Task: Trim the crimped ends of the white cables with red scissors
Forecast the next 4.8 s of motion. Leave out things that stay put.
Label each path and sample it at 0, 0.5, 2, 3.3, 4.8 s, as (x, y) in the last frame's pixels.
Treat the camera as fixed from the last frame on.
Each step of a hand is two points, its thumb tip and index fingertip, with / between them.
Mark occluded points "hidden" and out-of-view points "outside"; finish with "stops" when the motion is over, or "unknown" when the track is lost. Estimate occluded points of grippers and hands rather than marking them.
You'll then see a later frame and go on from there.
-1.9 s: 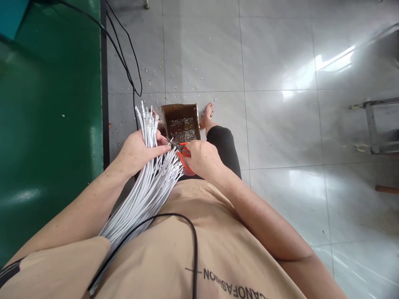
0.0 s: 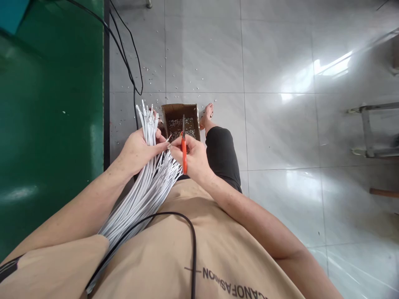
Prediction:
red-handled scissors: (184, 146) (194, 133) (177, 137) (189, 128) (184, 123)
left hand: (171, 145)/(163, 140) (169, 137)/(169, 134) (168, 134)/(159, 129) (170, 137)/(160, 131) (164, 129)/(158, 125)
right hand: (171, 146)/(173, 148) (178, 129)/(176, 131) (177, 138)/(183, 142) (170, 128)/(173, 136) (165, 120)/(170, 128)

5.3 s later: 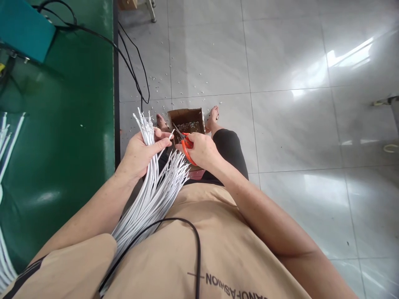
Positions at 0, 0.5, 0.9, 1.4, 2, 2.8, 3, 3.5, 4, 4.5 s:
red-handled scissors: (185, 143) (181, 146) (182, 146) (191, 138) (186, 140) (185, 146) (189, 138) (182, 136) (188, 137) (191, 133)
left hand: (172, 142)/(161, 137) (173, 142)/(161, 138) (170, 141)/(161, 137) (173, 142)/(163, 138) (177, 148)/(166, 142) (174, 145)/(163, 138) (173, 143)/(171, 137) (174, 145)/(172, 144) (172, 142)/(164, 137) (175, 144)/(167, 134)
right hand: (179, 143)/(187, 149) (178, 146)/(186, 151) (182, 147)/(188, 151) (179, 139)/(177, 141) (175, 142)/(172, 141) (171, 142)/(173, 147) (176, 136)/(176, 139) (176, 134)/(173, 136) (178, 138)/(175, 140) (178, 134)/(175, 135)

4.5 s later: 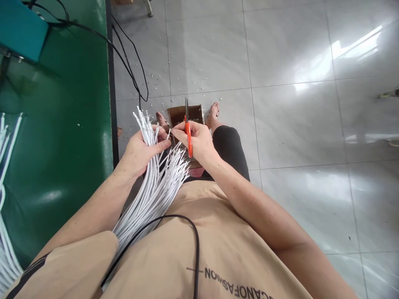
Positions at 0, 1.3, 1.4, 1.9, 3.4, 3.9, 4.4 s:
red-handled scissors: (188, 130) (192, 130) (190, 130) (185, 137) (182, 134) (184, 139) (191, 135)
right hand: (175, 132)/(172, 133) (178, 129)/(178, 132) (176, 128)/(176, 128) (176, 136)/(179, 142) (171, 136)/(169, 136) (169, 140)/(170, 141) (178, 134)/(178, 138)

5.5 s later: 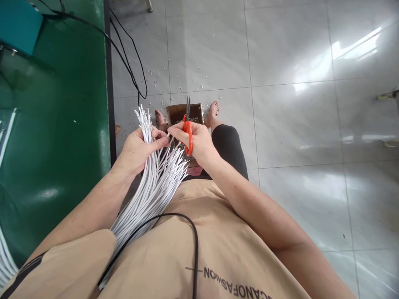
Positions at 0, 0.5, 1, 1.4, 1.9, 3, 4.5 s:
red-handled scissors: (188, 129) (181, 141) (180, 142) (178, 142) (184, 141) (187, 131) (188, 129)
right hand: (168, 127)/(171, 132) (175, 142)/(183, 147) (181, 142)/(186, 145) (178, 143)/(185, 147) (176, 142)/(182, 146) (172, 133)/(166, 133) (174, 125)/(176, 132)

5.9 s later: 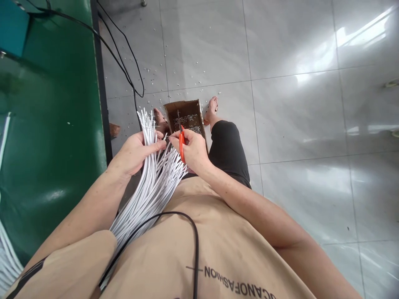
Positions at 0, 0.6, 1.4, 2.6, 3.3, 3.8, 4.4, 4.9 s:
red-handled scissors: (181, 138) (181, 141) (177, 149) (182, 133) (183, 135) (185, 135) (183, 142) (179, 145)
right hand: (172, 137)/(170, 141) (170, 141)/(170, 146) (178, 151)/(182, 153) (166, 135)/(166, 136) (166, 131)/(170, 135) (175, 133)/(171, 133) (179, 143)/(185, 148) (176, 146)/(185, 151)

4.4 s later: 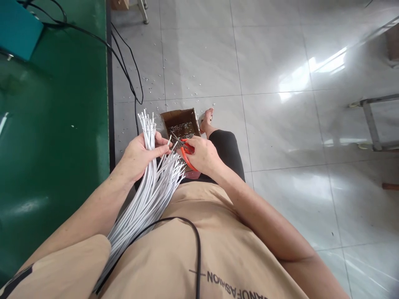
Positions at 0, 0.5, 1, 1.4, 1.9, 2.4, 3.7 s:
red-handled scissors: (184, 148) (181, 151) (188, 139) (185, 143) (188, 139) (179, 136) (180, 149)
right hand: (180, 149)/(186, 153) (178, 151)/(186, 156) (176, 142)/(171, 137) (170, 146)/(175, 148) (178, 134)/(177, 138) (164, 133)/(168, 137) (178, 150)/(187, 156)

